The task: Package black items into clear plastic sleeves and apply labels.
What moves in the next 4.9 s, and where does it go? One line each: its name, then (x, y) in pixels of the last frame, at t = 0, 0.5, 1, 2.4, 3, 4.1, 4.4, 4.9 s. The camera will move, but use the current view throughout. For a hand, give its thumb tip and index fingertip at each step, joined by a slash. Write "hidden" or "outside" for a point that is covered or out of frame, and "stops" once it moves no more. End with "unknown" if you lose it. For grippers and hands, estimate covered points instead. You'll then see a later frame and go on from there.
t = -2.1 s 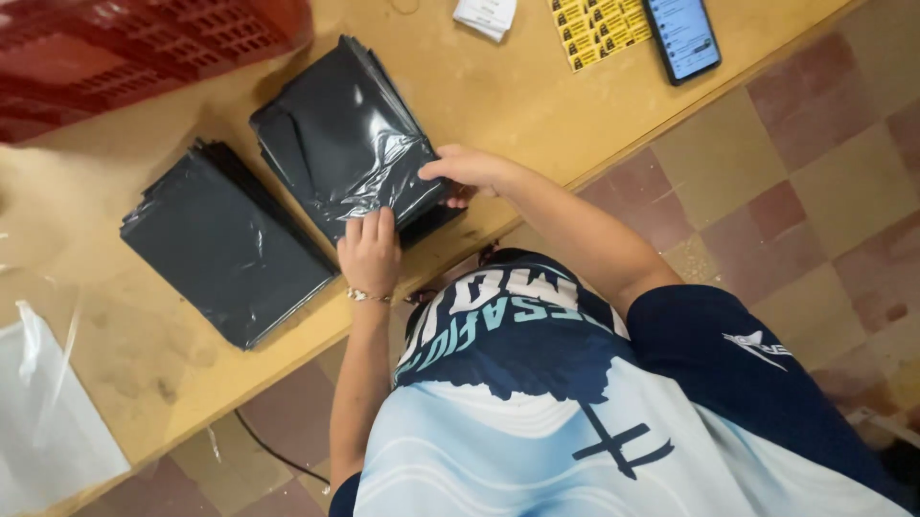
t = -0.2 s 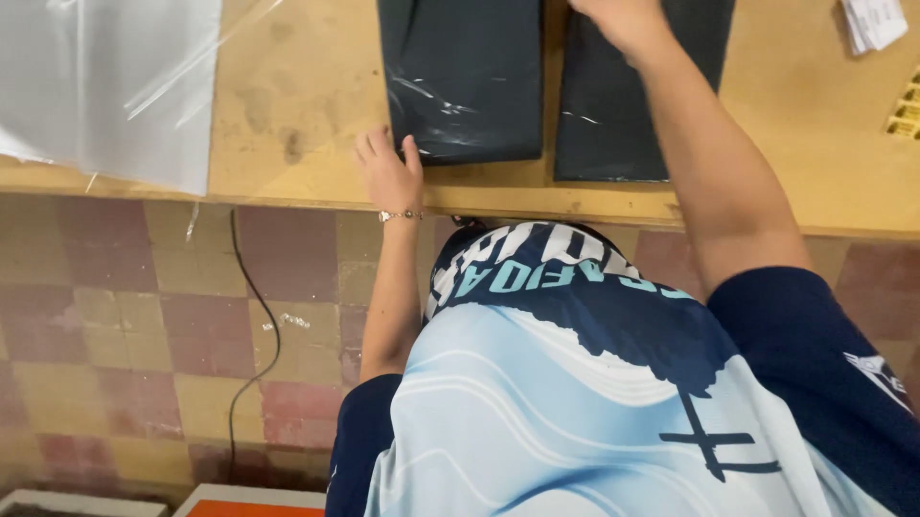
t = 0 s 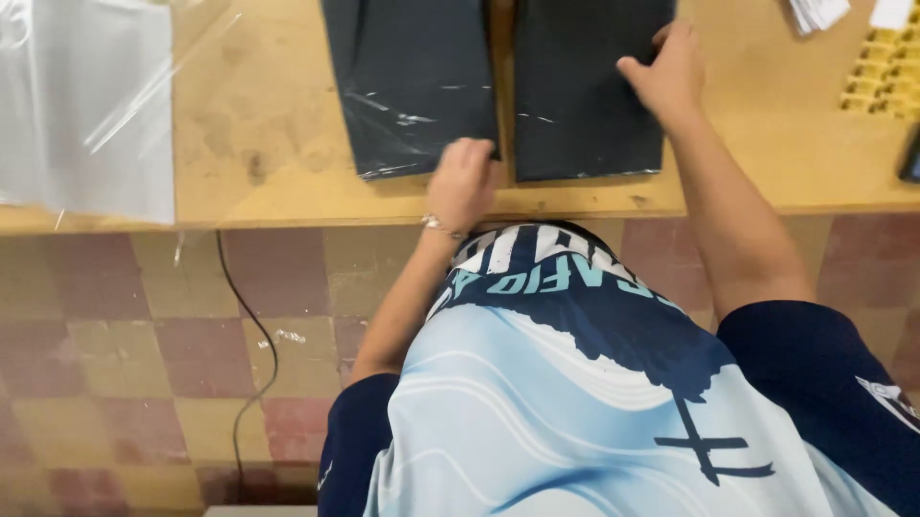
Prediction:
stack of black bags: (589, 86) (605, 89) (428, 58) (459, 121) stops
clear plastic sleeve: (165, 79) (165, 79) (165, 79) (150, 64) (153, 66) outside outside outside
left hand: (482, 164)/(482, 149) (552, 132)/(517, 106) (379, 139)/(376, 132) (275, 181)/(253, 162) (245, 153)/(237, 151) (252, 58)/(237, 50) (271, 66)/(263, 68) (288, 86)/(280, 85)
right hand: (619, 60)/(653, 41) (639, 69)/(643, 60) (498, 12)/outside (524, 65)/(558, 48) (265, 165)/(232, 127) (247, 27)/(265, 23) (322, 56)/(330, 26) outside

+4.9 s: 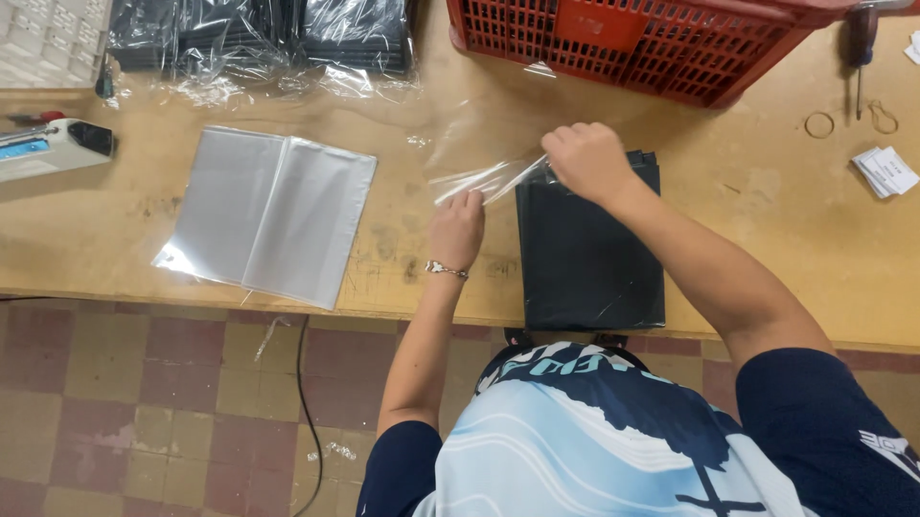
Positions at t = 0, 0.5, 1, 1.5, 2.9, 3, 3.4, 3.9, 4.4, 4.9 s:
clear plastic sleeve: (486, 144) (487, 143) (482, 142) (518, 150) (599, 70) (596, 68) (594, 94) (601, 103) (622, 92) (621, 94)
left hand: (480, 209)/(478, 207) (523, 190)/(504, 170) (513, 185)/(505, 192) (449, 219)/(448, 220) (512, 178)/(516, 170) (513, 178)/(514, 173) (511, 181)/(508, 183) (523, 208)/(534, 203) (518, 180)/(521, 184) (535, 185)/(517, 182)
right hand: (552, 155)/(555, 152) (554, 159)/(557, 156) (538, 173)/(543, 173) (610, 143)/(609, 139) (653, 161)/(647, 153) (645, 164)/(643, 160) (642, 161)/(645, 156) (631, 176)/(625, 182) (664, 172)/(660, 182) (643, 163)/(652, 172)

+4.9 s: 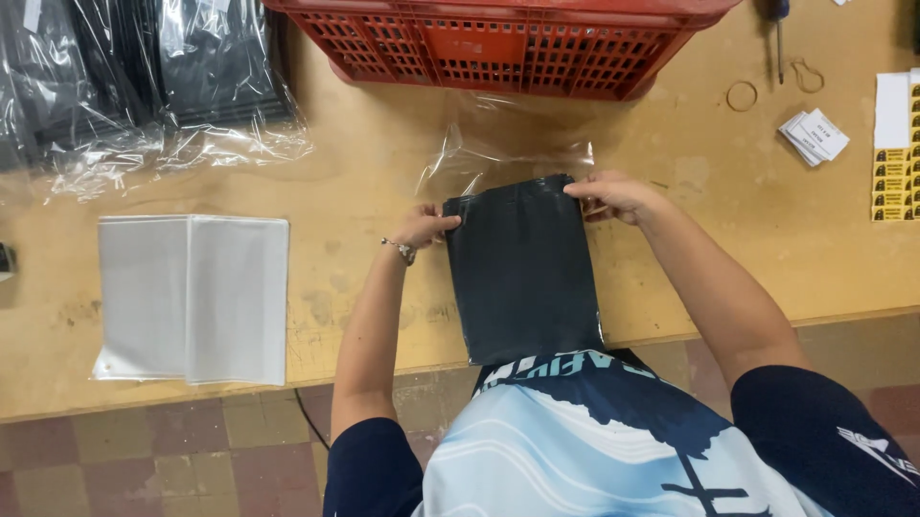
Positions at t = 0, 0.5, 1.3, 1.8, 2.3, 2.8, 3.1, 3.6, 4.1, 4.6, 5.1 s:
stack of black bags: (522, 269) (523, 268) (521, 270) (521, 270) (521, 270) (521, 270) (521, 270) (514, 267) (506, 258) (524, 217) (544, 218)
clear plastic sleeve: (510, 148) (503, 147) (511, 164) (505, 169) (506, 188) (514, 193) (512, 194) (508, 242) (505, 249) (561, 233) (575, 232)
left hand: (461, 221)/(442, 220) (460, 217)/(442, 221) (456, 236)/(447, 245) (440, 253)/(439, 252) (459, 237)/(455, 225) (456, 286)/(455, 271) (448, 287)/(445, 283) (458, 344)/(452, 345) (325, 265)/(330, 313) (514, 344)/(495, 376) (634, 350)/(622, 363)
right hand: (562, 190)/(575, 193) (565, 191)/(581, 183) (578, 200)/(592, 210) (586, 214)/(585, 206) (574, 223)/(564, 220) (595, 255)/(582, 246) (587, 235)/(589, 228) (606, 305)/(606, 294) (685, 136)/(710, 180) (685, 129)/(664, 139) (807, 152)/(806, 138)

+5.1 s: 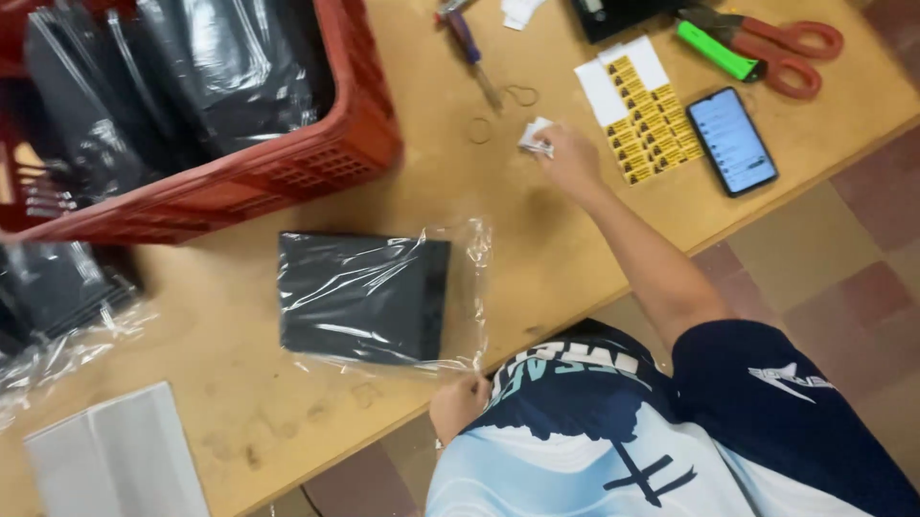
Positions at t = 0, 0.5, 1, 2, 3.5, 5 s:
clear plastic sleeve: (385, 297) (381, 292) (379, 292) (382, 299) (380, 298) (382, 318)
small white paper label: hidden (549, 137) (550, 129) (363, 318) (370, 313) (370, 313)
left hand: (478, 380)/(473, 395) (488, 329)/(460, 325) (478, 336)/(468, 337) (480, 360)/(478, 363) (464, 390)/(465, 388) (446, 428)/(452, 451)
right hand: (537, 156)/(532, 144) (567, 140)/(570, 129) (560, 134)/(561, 136) (379, 317)/(363, 308) (700, 162)/(713, 148) (716, 182)/(790, 132)

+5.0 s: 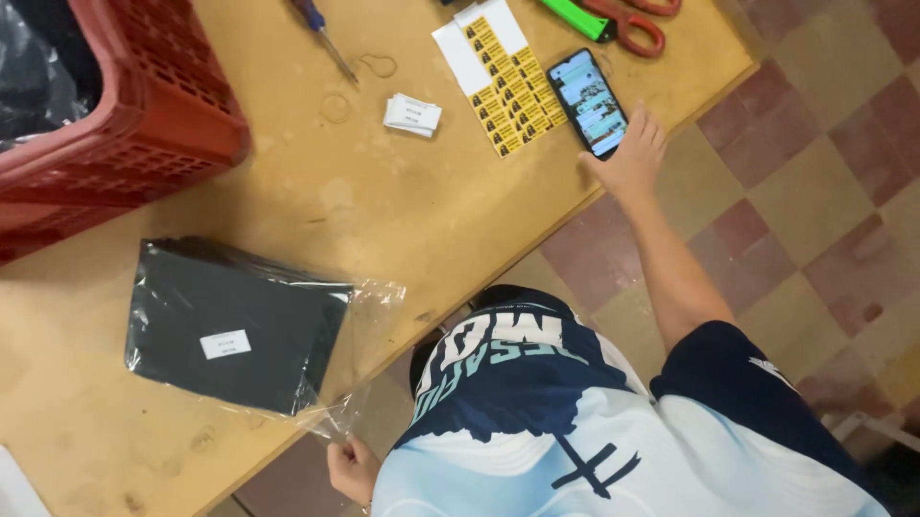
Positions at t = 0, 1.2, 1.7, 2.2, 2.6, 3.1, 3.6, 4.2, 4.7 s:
stack of black bags: (237, 327) (237, 327) (237, 327) (223, 349) (234, 439) outside outside outside outside
clear plastic sleeve: (259, 335) (260, 340) (263, 339) (270, 337) (273, 421) outside outside outside outside
small white paper label: (224, 343) (224, 343) (224, 343) (203, 378) (170, 472) outside outside outside hidden
smartphone: (588, 103) (569, 125) (568, 130) (568, 130) hidden hidden hidden hidden hidden
left hand: (347, 437)/(355, 460) (353, 447)/(367, 468) (300, 453)/(304, 452) (256, 377)/(268, 378) (231, 480)/(236, 458) outside outside outside outside
right hand: (580, 157)/(637, 105) (583, 172)/(609, 145) (419, 253)/(415, 225) (243, 321)/(266, 280) (268, 371)/(286, 359) (145, 486)/(159, 480) outside outside (66, 500)/(59, 486)

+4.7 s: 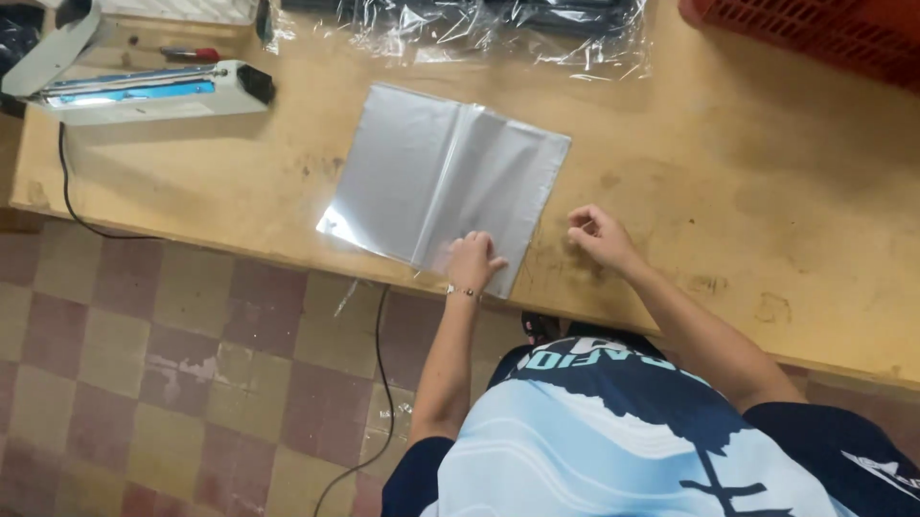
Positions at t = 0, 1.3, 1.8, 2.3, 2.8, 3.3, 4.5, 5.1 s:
clear plastic sleeve: (446, 190) (443, 145) (424, 171) (431, 189) (439, 185) (446, 183) (449, 183) (453, 181)
left hand: (504, 259)/(487, 251) (406, 258)/(403, 240) (342, 239)/(338, 242) (335, 230)/(329, 229) (336, 227)/(334, 223) (337, 228)/(338, 220) (334, 226)/(339, 211) (337, 224)/(337, 221)
right hand: (570, 229)/(572, 214) (405, 198)/(404, 208) (434, 197)/(436, 208) (451, 239)/(459, 253) (470, 231)/(475, 243) (487, 209)/(492, 218) (490, 209)/(493, 216) (498, 207)/(501, 216)

